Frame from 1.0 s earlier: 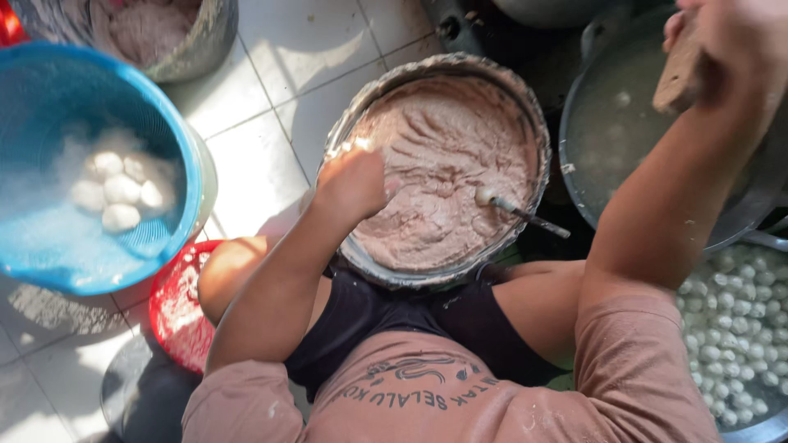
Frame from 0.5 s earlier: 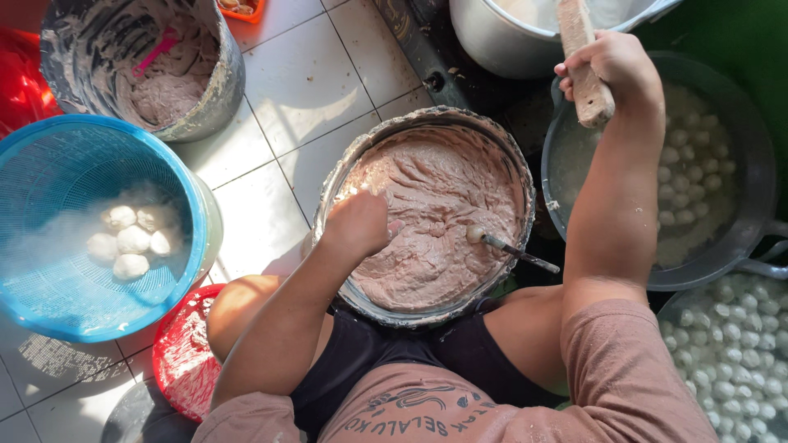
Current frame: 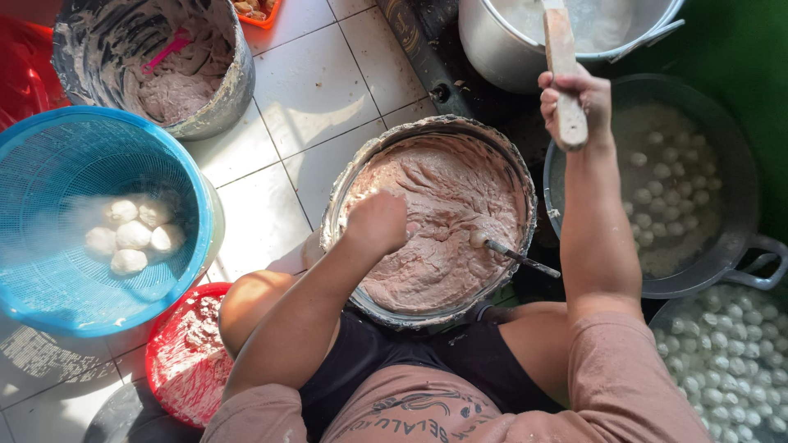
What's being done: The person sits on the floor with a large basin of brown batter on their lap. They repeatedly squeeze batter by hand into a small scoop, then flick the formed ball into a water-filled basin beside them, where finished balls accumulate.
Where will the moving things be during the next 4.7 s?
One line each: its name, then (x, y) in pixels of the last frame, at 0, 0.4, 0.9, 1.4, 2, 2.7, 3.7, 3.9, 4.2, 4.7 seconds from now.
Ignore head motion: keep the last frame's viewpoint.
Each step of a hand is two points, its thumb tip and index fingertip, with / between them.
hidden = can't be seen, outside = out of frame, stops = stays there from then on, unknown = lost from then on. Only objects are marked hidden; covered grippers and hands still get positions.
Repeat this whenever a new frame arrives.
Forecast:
wire skimmer with wooden handle: (559, 37) (586, 51) (611, 54) (559, 76) (161, 234) (450, 75) (597, 19) (558, 8) (554, 7) (588, 31)
left hand: (415, 228)/(393, 213) (431, 239)/(417, 222) (439, 249)/(425, 228) (442, 247)/(441, 242) (428, 289)/(431, 284) (432, 270)/(433, 269) (437, 277)/(426, 256) (437, 273)/(428, 253) stops
right hand: (553, 54)/(541, 35) (569, 100)/(571, 68) (589, 136)/(598, 92) (574, 222)/(567, 158) (264, 294)/(237, 248) (467, 154)/(450, 59) (581, 32)/(568, 33) (556, 8)/(521, 7) (552, 37)/(540, 8) (569, 106)/(573, 57)

